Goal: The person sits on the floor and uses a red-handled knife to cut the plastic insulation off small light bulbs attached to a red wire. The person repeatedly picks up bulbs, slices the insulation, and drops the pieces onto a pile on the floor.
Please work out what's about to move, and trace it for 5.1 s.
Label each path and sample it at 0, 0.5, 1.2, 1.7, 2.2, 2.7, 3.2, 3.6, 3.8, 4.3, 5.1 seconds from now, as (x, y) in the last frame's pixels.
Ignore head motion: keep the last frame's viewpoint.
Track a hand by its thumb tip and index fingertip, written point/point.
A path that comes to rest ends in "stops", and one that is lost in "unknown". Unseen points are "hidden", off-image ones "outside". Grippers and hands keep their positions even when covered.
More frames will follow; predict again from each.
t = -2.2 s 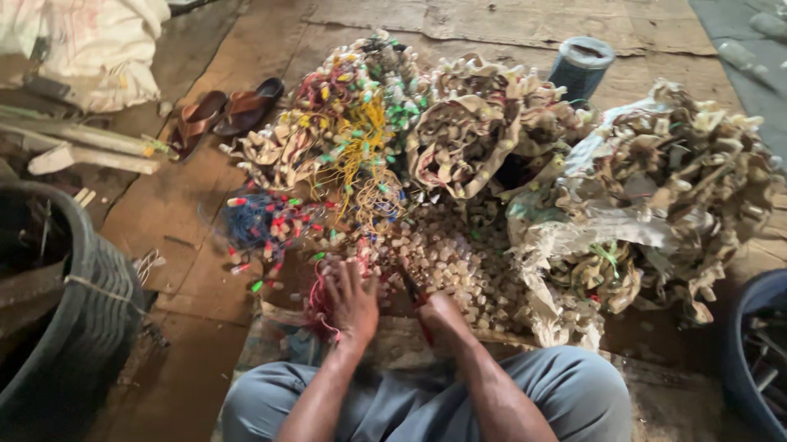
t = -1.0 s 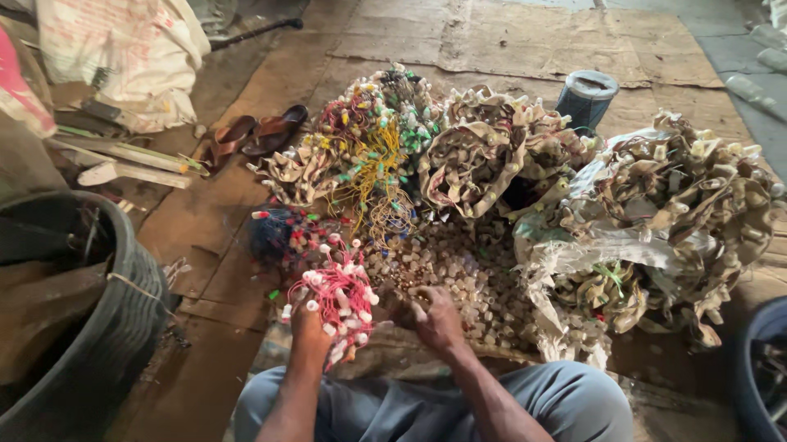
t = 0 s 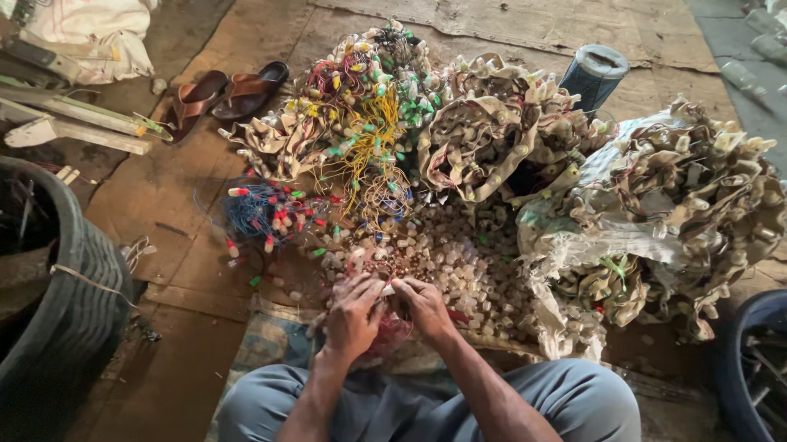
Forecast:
red wire light string with white bulbs: (375, 322) (377, 325) (376, 323) (381, 327) (378, 325) (356, 317) (362, 323) (359, 330) (359, 330) (354, 328) (360, 318)
red-handled cutters: (453, 316) (453, 316) (453, 316) (453, 316) (453, 316) (413, 317) (418, 282) (394, 309) (393, 309) (392, 313) (414, 293)
left hand: (378, 300)/(379, 283) (378, 297)/(378, 287) (376, 295)/(374, 287) (374, 295)/(371, 284) (375, 291)/(373, 286) (334, 271)/(334, 261) (349, 277)/(349, 271) (343, 274)/(348, 276) (347, 276)/(353, 281) (344, 285)/(347, 295) (344, 270)/(343, 261)
right hand: (397, 280)/(392, 299) (394, 289)/(389, 286) (427, 279)/(423, 258) (398, 287)/(393, 282) (414, 287)/(412, 280) (418, 318)/(427, 316) (428, 321)/(417, 300) (417, 341)/(407, 322) (410, 334)/(399, 321) (412, 336)/(408, 326) (415, 306)/(413, 307)

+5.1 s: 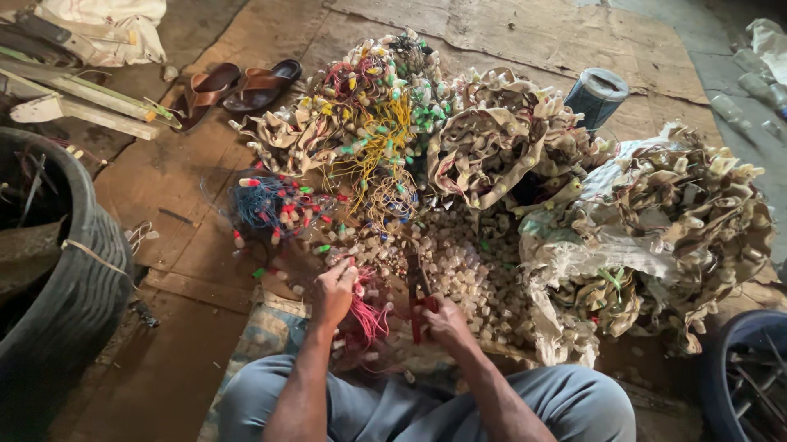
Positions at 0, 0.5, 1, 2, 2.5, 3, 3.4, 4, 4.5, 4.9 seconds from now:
red wire light string with white bulbs: (365, 314) (364, 311) (374, 315) (385, 301) (378, 306) (372, 307) (375, 309) (395, 323) stops
red-handled cutters: (419, 292) (420, 315) (427, 321) hidden hidden hidden hidden hidden hidden hidden
left hand: (352, 266)/(351, 258) (331, 276)/(324, 287) (363, 284)/(357, 277) (361, 296)/(357, 292) (365, 285)/(356, 270) (341, 274)/(340, 265) (344, 274)/(346, 271) (390, 298)/(394, 281) (391, 298)/(386, 288) (388, 299)/(382, 294)
right hand: (418, 306)/(416, 307) (415, 323)/(419, 330) (414, 310)/(418, 300) (408, 299)/(411, 277) (410, 292)/(389, 283) (417, 291)/(414, 274) (401, 290)/(395, 284) (407, 277)/(394, 295) (403, 287)/(397, 288) (419, 291)/(408, 276)

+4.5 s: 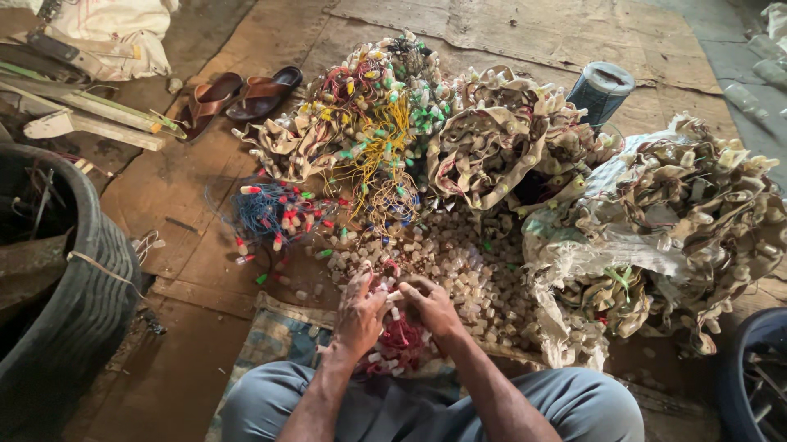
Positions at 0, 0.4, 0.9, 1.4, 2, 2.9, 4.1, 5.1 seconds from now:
red wire light string with white bulbs: (397, 329) (396, 329) (396, 330) (396, 325) (378, 320) stops
red-handled cutters: hidden hidden hidden hidden hidden (453, 280) (396, 309) (424, 290)
left hand: (390, 303)/(385, 293) (388, 304)/(382, 299) (390, 302)/(387, 292) (386, 303)/(386, 289) (358, 283)/(354, 280) (350, 283)/(348, 278) (361, 286)/(360, 276) (353, 283)/(351, 279)
right hand: (403, 292)/(397, 292) (419, 295)/(408, 281) (401, 295)/(397, 290) (407, 290)/(401, 288) (430, 331)/(433, 333) (449, 289)/(450, 294) (415, 337)/(411, 302) (415, 301)/(414, 314)

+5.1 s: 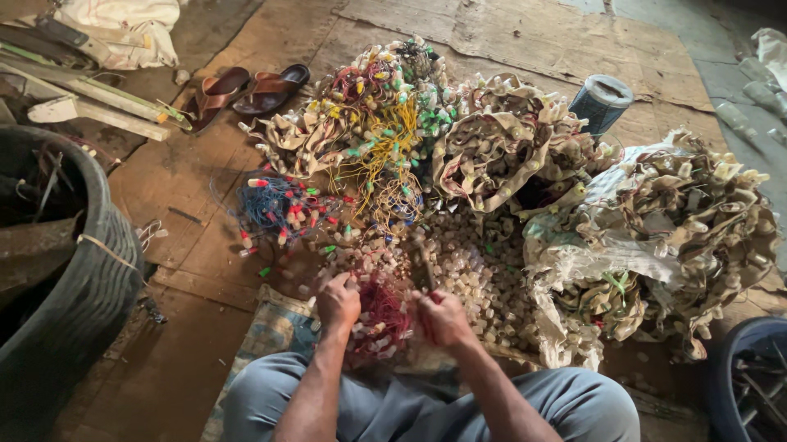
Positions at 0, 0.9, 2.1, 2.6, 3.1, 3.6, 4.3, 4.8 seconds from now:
red wire light string with white bulbs: (378, 317) (361, 299) (374, 310) (386, 317) stops
red-handled cutters: (429, 284) (428, 300) (469, 315) stops
left hand: (354, 277)/(352, 273) (356, 304)/(334, 310) (342, 278)/(346, 278) (378, 290)/(364, 280) (399, 306)/(392, 287) (379, 291)/(368, 272) (392, 301)/(395, 287) (386, 305)/(392, 294)
right hand: (416, 296)/(415, 309) (421, 314)/(424, 314) (386, 321)/(390, 299) (411, 285)/(404, 286) (410, 286)/(404, 284) (409, 296)/(403, 289) (406, 285)/(402, 298) (405, 290)/(402, 287)

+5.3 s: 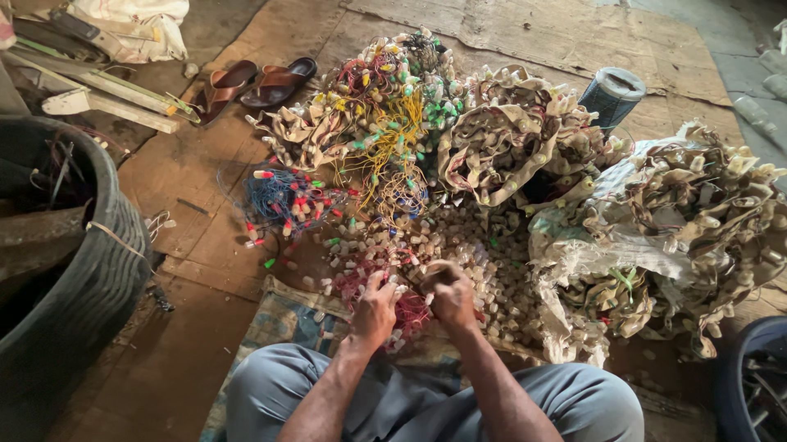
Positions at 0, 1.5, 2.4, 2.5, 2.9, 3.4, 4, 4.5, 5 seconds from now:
red-handled cutters: (475, 313) (442, 302) (404, 301) (403, 300) (405, 300) (434, 282) (423, 307) (443, 341) (443, 341)
left hand: (399, 295)/(397, 286) (391, 284)/(388, 282) (363, 264)/(362, 262) (366, 265)/(364, 263) (371, 269)/(368, 264) (372, 266)/(372, 265) (379, 280)/(372, 288) (403, 299)/(405, 289) (404, 301)/(405, 295)
right hand: (436, 283)/(431, 267) (440, 312)/(456, 318) (414, 329)/(413, 325) (413, 328)/(412, 322) (410, 324)/(415, 316) (428, 295)/(427, 303) (424, 320)/(425, 323) (423, 288)/(422, 302) (420, 294)/(417, 288)

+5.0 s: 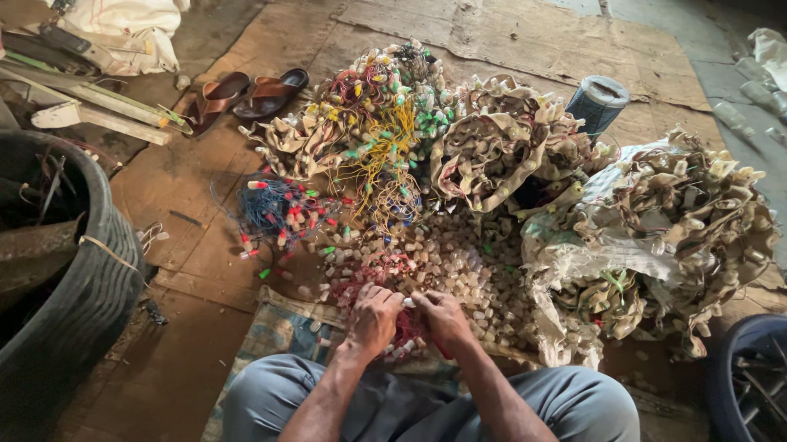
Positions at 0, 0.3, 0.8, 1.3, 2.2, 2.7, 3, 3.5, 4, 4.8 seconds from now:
red wire light string with white bulbs: (395, 317) (394, 316) (393, 316) (395, 315) (395, 318) (389, 322) (394, 316) (375, 316) (381, 301) (387, 300)
red-handled cutters: (438, 345) (438, 345) hidden hidden (428, 313) (451, 278) (484, 263) (457, 320) (493, 259) (371, 324)
left hand: (397, 305)/(399, 299) (397, 304)/(397, 301) (391, 302)/(399, 286) (397, 309)/(399, 293) (387, 290)/(385, 286) (364, 273)/(370, 274) (357, 270)/(363, 270) (326, 265)/(332, 264) (317, 266)/(322, 266) (375, 282)/(375, 278)
right hand: (413, 298)/(410, 292) (415, 301)/(412, 296) (407, 299)/(403, 294) (409, 301)/(407, 298) (435, 329)/(443, 331) (451, 296)/(455, 302) (491, 284)/(498, 281) (491, 341)/(476, 330) (500, 268)/(491, 281) (403, 305)/(401, 288)

